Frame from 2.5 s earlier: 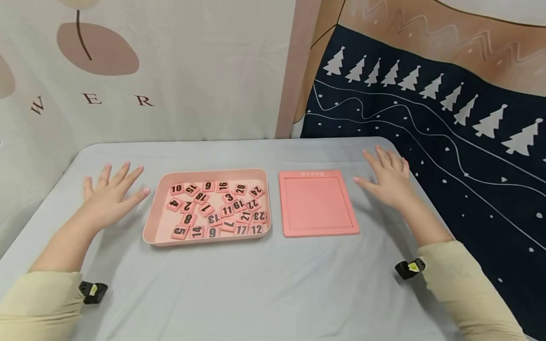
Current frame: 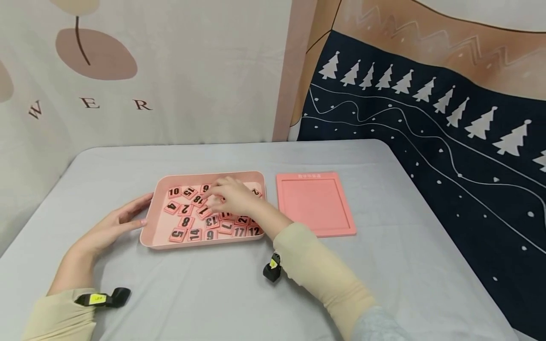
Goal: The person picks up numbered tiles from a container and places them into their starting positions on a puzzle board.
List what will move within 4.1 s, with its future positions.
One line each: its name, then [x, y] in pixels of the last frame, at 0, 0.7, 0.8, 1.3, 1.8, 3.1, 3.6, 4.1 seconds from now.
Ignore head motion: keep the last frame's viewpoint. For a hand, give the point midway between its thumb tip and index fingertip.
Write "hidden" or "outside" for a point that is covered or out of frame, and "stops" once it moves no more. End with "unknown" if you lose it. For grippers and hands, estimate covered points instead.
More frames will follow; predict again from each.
pink number 1 tile: [203, 211] [202, 212] [202, 213] [201, 214] [203, 214] [242, 182] [275, 174] [290, 178]
right hand: [196, 204] [196, 210] [196, 210] [196, 211] [197, 212] [239, 185] [271, 177] [284, 181]

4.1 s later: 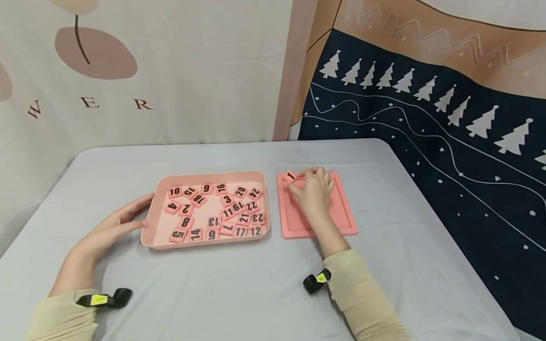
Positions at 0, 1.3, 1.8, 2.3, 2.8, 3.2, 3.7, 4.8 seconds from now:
right hand: [285, 180] [282, 190] [281, 189] [272, 180] [217, 190] [189, 202] [180, 206] [180, 212]

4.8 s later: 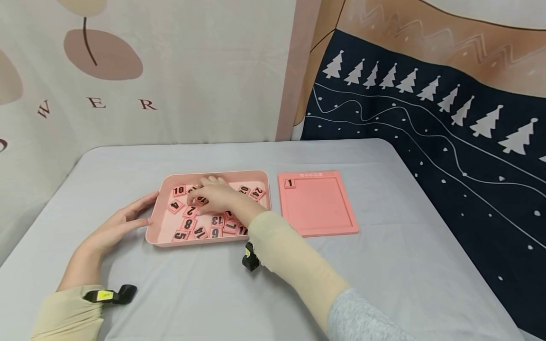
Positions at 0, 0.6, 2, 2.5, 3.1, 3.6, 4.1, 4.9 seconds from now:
pink number 2 tile: [190, 211] [198, 212] [274, 178] [302, 177] [305, 183] stops
right hand: [184, 211] [193, 216] [270, 181] [296, 181] [299, 187] [297, 189] [295, 188] [249, 181]

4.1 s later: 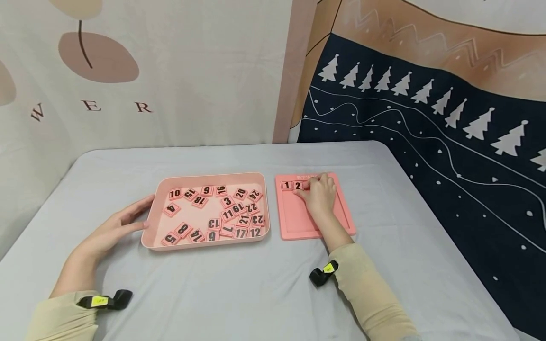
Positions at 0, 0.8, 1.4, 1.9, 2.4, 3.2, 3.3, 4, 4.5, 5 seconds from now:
pink number 3 tile: [227, 202] [227, 202] [227, 202] [227, 200] [229, 197] [281, 185] [289, 184] [309, 184] stops
right hand: [292, 190] [246, 184] [219, 200] [217, 202] [217, 201] [271, 186] [279, 186] [300, 185] [299, 184] [295, 179]

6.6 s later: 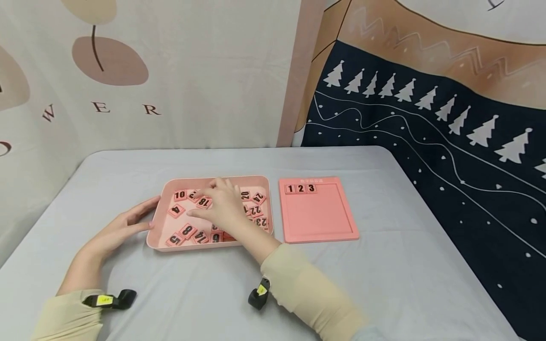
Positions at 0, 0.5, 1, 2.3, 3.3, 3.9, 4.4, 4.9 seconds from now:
pink number 4 tile: [176, 210] [176, 210] [176, 210] [176, 209] [182, 202] [216, 186] [267, 178] [309, 180]
right hand: [182, 206] [167, 208] [168, 212] [167, 209] [176, 205] [208, 191] [258, 182] [300, 182]

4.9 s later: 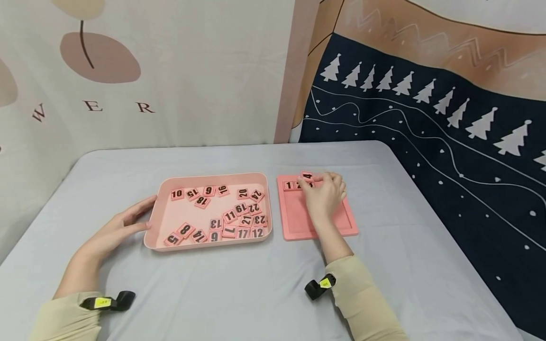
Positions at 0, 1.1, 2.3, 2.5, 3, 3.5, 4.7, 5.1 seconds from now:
pink number 4 tile: [307, 177] [324, 185] stops
right hand: [298, 179] [315, 187] [316, 188] [316, 189] [313, 189] [309, 182] [192, 217] [170, 229]

